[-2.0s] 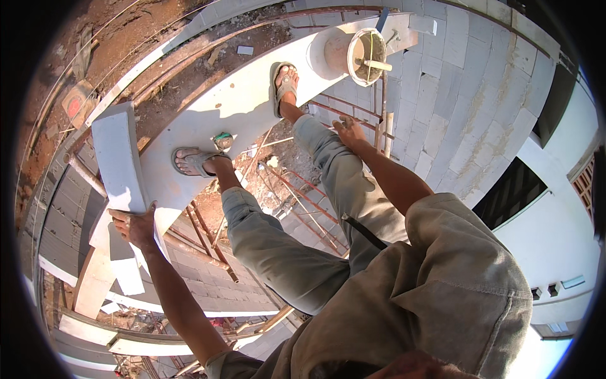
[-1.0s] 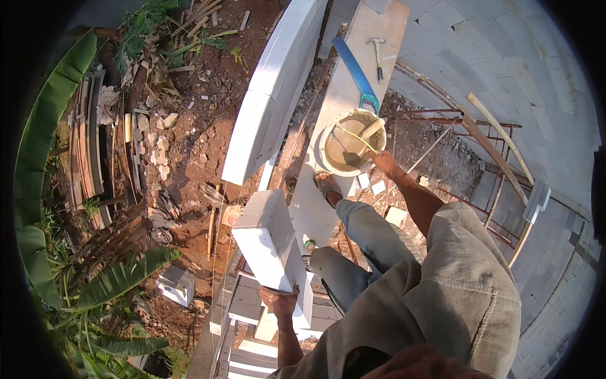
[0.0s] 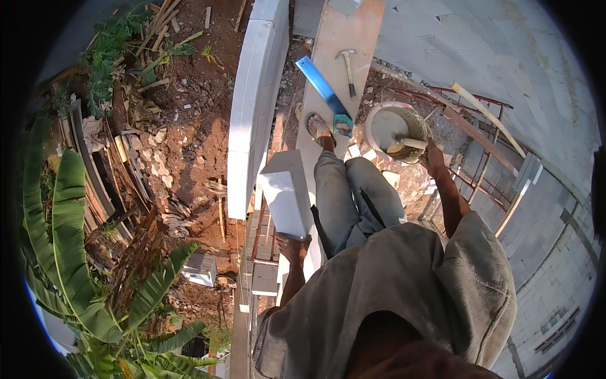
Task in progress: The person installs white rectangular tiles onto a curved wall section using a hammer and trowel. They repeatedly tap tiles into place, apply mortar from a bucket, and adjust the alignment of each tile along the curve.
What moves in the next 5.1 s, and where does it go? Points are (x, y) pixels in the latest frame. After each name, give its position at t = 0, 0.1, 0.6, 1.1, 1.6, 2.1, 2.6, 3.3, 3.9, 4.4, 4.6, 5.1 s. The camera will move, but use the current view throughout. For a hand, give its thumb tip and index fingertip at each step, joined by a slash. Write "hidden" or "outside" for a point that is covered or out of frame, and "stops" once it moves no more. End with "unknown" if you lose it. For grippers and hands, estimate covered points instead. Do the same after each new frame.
large white block: (286, 194) (284, 193) (293, 182) (301, 168) (296, 174) (295, 175) (293, 172) (284, 147) stops
mortar bucket: (396, 133) (393, 109) (377, 32) (370, 27) stops
small white block offcut: (345, 5) (345, 5) (345, 5) (345, 5) outside outside stops
claw hammer: (348, 69) (348, 69) (348, 69) (348, 69) (348, 69) (348, 69) (348, 69) (348, 69) (341, 65) (319, 9) outside outside
small metal pin: hidden hidden hidden hidden hidden hidden hidden (333, 100) (303, 51) (275, 12) outside outside
left hand: (304, 239)/(275, 236) (305, 235)/(275, 232) (322, 214)/(295, 216) (327, 183)/(308, 193) (328, 184)/(314, 194) (330, 186)/(312, 194) (329, 177)/(313, 190) (330, 105)/(328, 103) (304, 134)/(302, 133) (277, 7)/(275, 7) outside outside
right hand: (425, 138)/(423, 148) (426, 114)/(424, 123) (410, 28)/(410, 35) (391, 29)/(396, 12) outside (370, 0)/outside (343, 23)/(350, 18) (332, 90)/(334, 93) (340, 68)/(344, 66) (319, 15)/(323, 13) (313, 7)/(314, 6) outside

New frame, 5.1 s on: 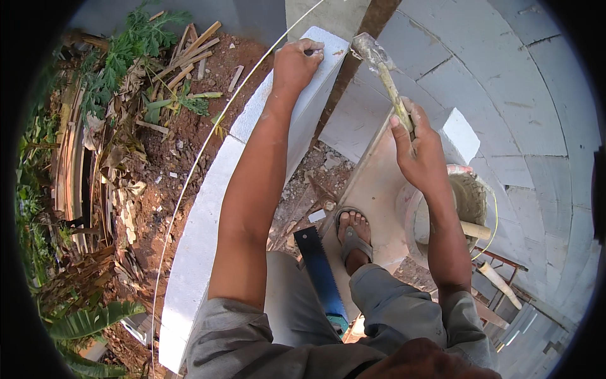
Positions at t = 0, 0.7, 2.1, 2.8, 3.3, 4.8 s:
claw hammer: (390, 87) (339, 75) (309, 109) (352, 57) (318, 107) (313, 107)
left hand: (320, 49)/(317, 42) (315, 50)/(319, 43) (297, 131)/(255, 92) (306, 128)/(257, 89) (297, 129)/(256, 90) (301, 130)/(254, 91)
right hand: (393, 122)/(398, 105) (363, 106)/(362, 83) (338, 127)/(343, 108) (364, 92)/(373, 77) (342, 110)/(352, 92) (339, 111)/(350, 99)

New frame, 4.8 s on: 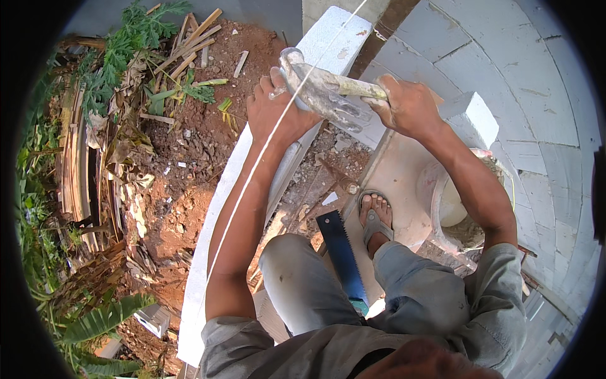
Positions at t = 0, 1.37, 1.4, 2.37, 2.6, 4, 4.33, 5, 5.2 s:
claw hammer: (343, 87) (362, 45) (358, 51) (359, 78) (350, 51) (369, 22) (377, 39) (487, 165) (486, 166)
left hand: (329, 111)/(277, 72) (339, 113)/(279, 71) (335, 113)/(276, 71) (330, 115)/(277, 69) (333, 113)/(275, 70) (336, 113)/(278, 69) (338, 113)/(279, 72) (399, 75)/(377, 52) (354, 28)/(333, 16)
right hand: (371, 92)/(381, 80) (383, 72)/(394, 65) (377, 76)/(388, 68) (366, 75)/(379, 64) (366, 71)/(378, 64) (375, 50)/(385, 48) (380, 57)/(395, 61) (474, 180)/(464, 179) (469, 180)/(458, 183)

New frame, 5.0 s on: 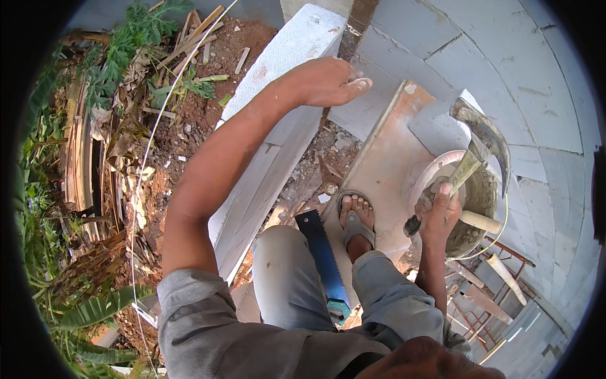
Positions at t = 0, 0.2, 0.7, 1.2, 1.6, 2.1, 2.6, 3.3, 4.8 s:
mortar bucket: (458, 204) (458, 204) (458, 204) (458, 204) (458, 204) (458, 204) (452, 203) (445, 207) (458, 221)
wooden-handled trowel: (475, 220) (475, 220) (475, 220) (475, 220) (475, 220) (465, 216) (462, 216) (442, 221) (491, 226)
claw hammer: (466, 166) (464, 168) (378, 154) (390, 184) stops
left hand: (369, 70)/(349, 48) (319, 24)/(299, 13) (360, 78)/(341, 39) (344, 139)/(334, 116) (322, 97)/(297, 66) (385, 137)/(370, 104) (413, 215)/(406, 219) (325, 327)/(313, 318) (431, 213)/(420, 214)
right hand: (450, 182)/(440, 181) (444, 183)/(434, 186) (377, 181)/(383, 179) (381, 210)/(390, 197) (376, 244)/(375, 233) (470, 226)/(477, 210) (461, 253)/(472, 233) (439, 246)/(452, 233) (448, 261)/(456, 254)

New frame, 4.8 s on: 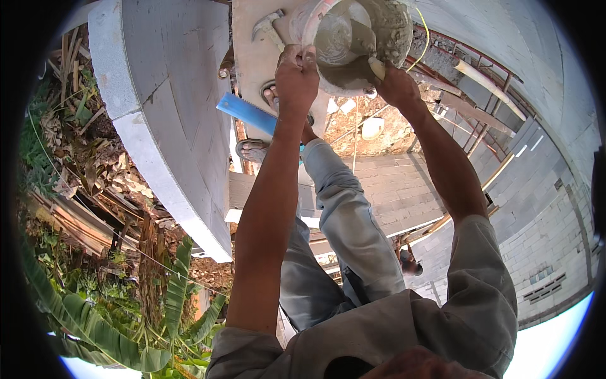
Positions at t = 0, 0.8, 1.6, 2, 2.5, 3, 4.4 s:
mortar bucket: (358, 42) (326, 38) stops
wooden-handled trowel: (365, 47) (345, 56) (337, 60) (316, 60) (99, 58) (111, 77) (106, 51)
left hand: (308, 50)/(301, 55) (269, 42)/(258, 47) (254, 102)/(250, 100) (300, 244)/(270, 235) (304, 226)/(284, 221) (301, 224)/(296, 220) (317, 217)/(306, 213)
right hand: (373, 80)/(384, 70) (363, 97)/(374, 83) (347, 119)/(350, 115) (327, 128)/(334, 116) (119, 93)/(118, 93) (137, 112)/(134, 115) (121, 56)/(138, 31)

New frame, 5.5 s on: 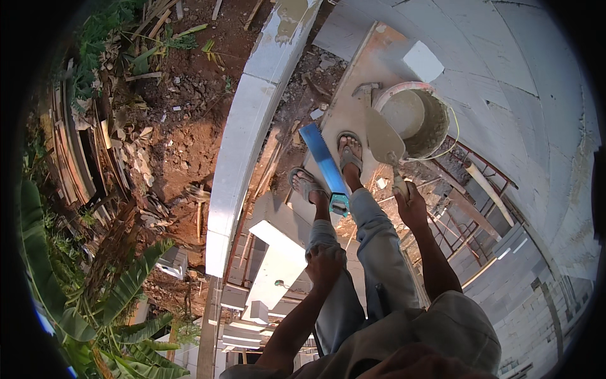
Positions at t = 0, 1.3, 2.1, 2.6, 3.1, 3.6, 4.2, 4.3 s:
wooden-handled trowel: (386, 144) (363, 101) (276, 66) (289, 67) (341, 95) (400, 133) (408, 135) (400, 126)
left hand: (341, 254)/(323, 246) (329, 256)/(315, 247) (331, 259)/(322, 253) (332, 257)/(320, 251) (334, 257)/(319, 249) (330, 256)/(315, 248) stops
right hand: (398, 187)/(404, 181) (364, 159)/(366, 153) (286, 101)/(279, 111) (293, 102)/(285, 111) (350, 149)/(349, 142) (403, 150)/(407, 152) (400, 176)/(404, 172) (393, 173)/(399, 166)

